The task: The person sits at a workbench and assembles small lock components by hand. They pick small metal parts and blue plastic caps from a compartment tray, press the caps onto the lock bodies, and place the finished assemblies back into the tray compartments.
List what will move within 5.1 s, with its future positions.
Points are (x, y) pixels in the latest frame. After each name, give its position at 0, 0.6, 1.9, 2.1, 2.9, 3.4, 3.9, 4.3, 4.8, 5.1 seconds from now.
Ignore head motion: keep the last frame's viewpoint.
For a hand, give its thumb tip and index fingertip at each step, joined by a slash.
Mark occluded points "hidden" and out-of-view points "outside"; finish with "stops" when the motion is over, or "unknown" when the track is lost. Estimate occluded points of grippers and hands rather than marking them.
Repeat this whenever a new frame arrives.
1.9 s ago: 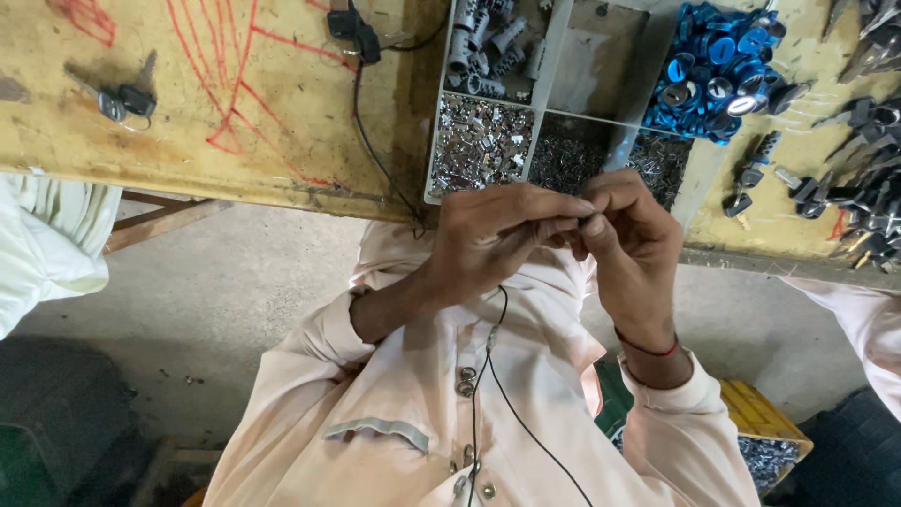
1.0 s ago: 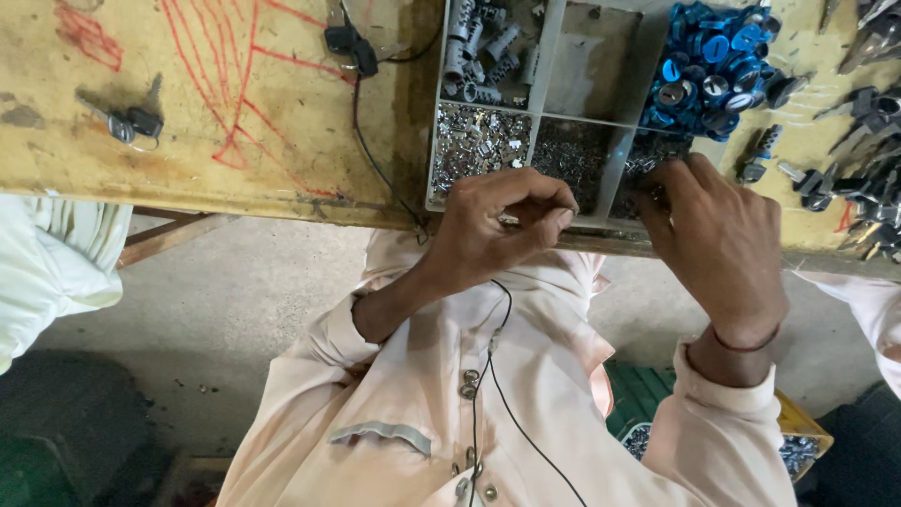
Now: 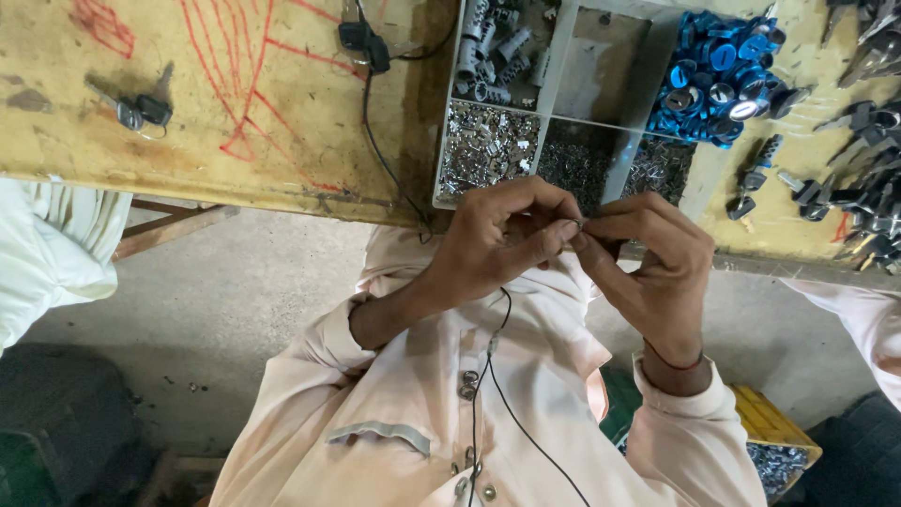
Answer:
grey cylindrical lock body: hidden hidden hidden (585, 210) (559, 224) (574, 231) (565, 217) (589, 229) hidden hidden
small metal lock shutter assembly: (580, 224) (586, 229) (561, 224) (554, 233) hidden hidden hidden hidden hidden hidden
left hand: (568, 230)/(571, 220) (569, 231)/(575, 217) (547, 227)/(557, 216) (545, 229)/(554, 223) (543, 237)/(524, 237) (567, 242)/(573, 214) (555, 221)/(562, 205) (571, 257)/(567, 249) (585, 255)/(603, 220) (577, 243)/(598, 210)
right hand: (576, 237)/(589, 228) (585, 239)/(604, 233) (591, 179)/(583, 153) (577, 221)/(583, 187) (576, 226)/(568, 209) (567, 250)/(585, 209) (708, 101)/(740, 74) (616, 240)/(625, 231) (601, 238)/(626, 212) (768, 183)/(776, 167)

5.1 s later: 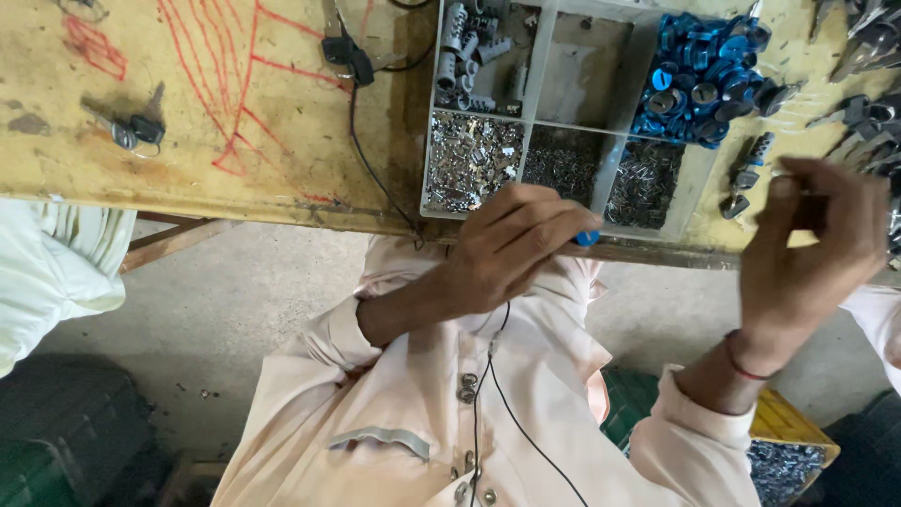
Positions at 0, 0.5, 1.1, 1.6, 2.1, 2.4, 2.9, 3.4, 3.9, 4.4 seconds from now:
black-headed keys with lock core: (745, 179) (734, 169) (617, 226) (612, 233) (603, 213) (608, 227) (600, 230) (590, 227) stops
blue lock cap: (586, 237) (568, 206) (587, 250) (588, 244) (588, 230) (590, 239) (582, 237) (573, 236) stops
left hand: (570, 246)/(588, 213) (557, 217)/(573, 187) (569, 253)/(590, 219) (588, 269)/(586, 224) (584, 253)/(583, 209) (587, 259)/(590, 218) (587, 261)/(577, 197) (587, 260)/(574, 197) (585, 257)/(579, 198) (582, 256)/(578, 204)
right hand: (762, 181)/(770, 164) (727, 208)/(761, 208) (612, 243)/(661, 233) (563, 255)/(643, 209) (570, 237)/(627, 198) (566, 239)/(617, 184) (568, 246)/(614, 189) (560, 249)/(602, 186) stops

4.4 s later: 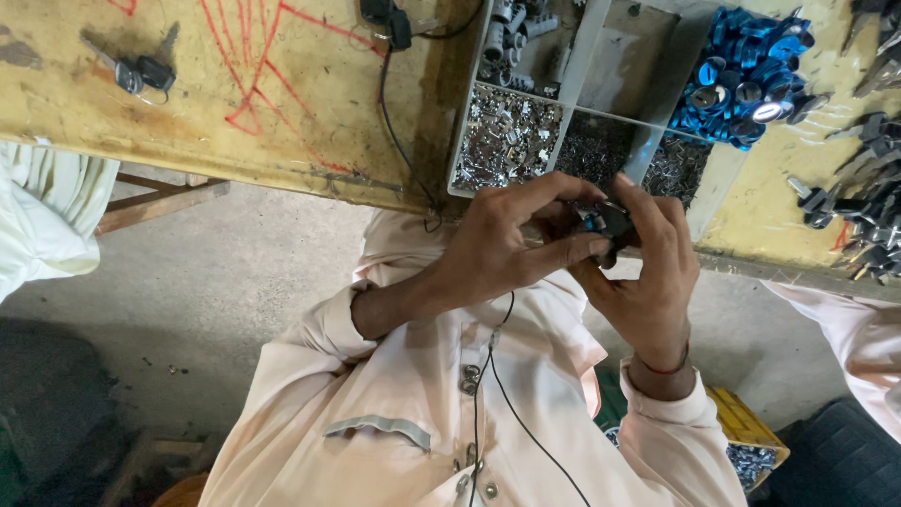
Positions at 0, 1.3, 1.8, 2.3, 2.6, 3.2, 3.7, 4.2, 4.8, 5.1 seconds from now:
small metal lock shutter plate: hidden hidden hidden hidden (561, 180) (577, 186) (608, 193) (609, 204) (604, 229) (605, 226)
left hand: (597, 249)/(595, 197) (507, 174)/(500, 168) (515, 177)/(516, 157) (502, 183)/(502, 164) (543, 197)/(552, 176) (567, 194)/(572, 177) (589, 204)/(601, 180) (591, 215)/(609, 192) (587, 236)/(597, 216) (586, 233)/(597, 221)
right hand: (571, 239)/(627, 179) (578, 195)/(589, 187) (578, 191)/(592, 182) (574, 191)/(590, 182) (575, 196)/(585, 185) (606, 173)/(615, 167) (621, 192)/(614, 195) (617, 202)/(606, 197) (614, 226)/(635, 182) (611, 223)/(616, 190)

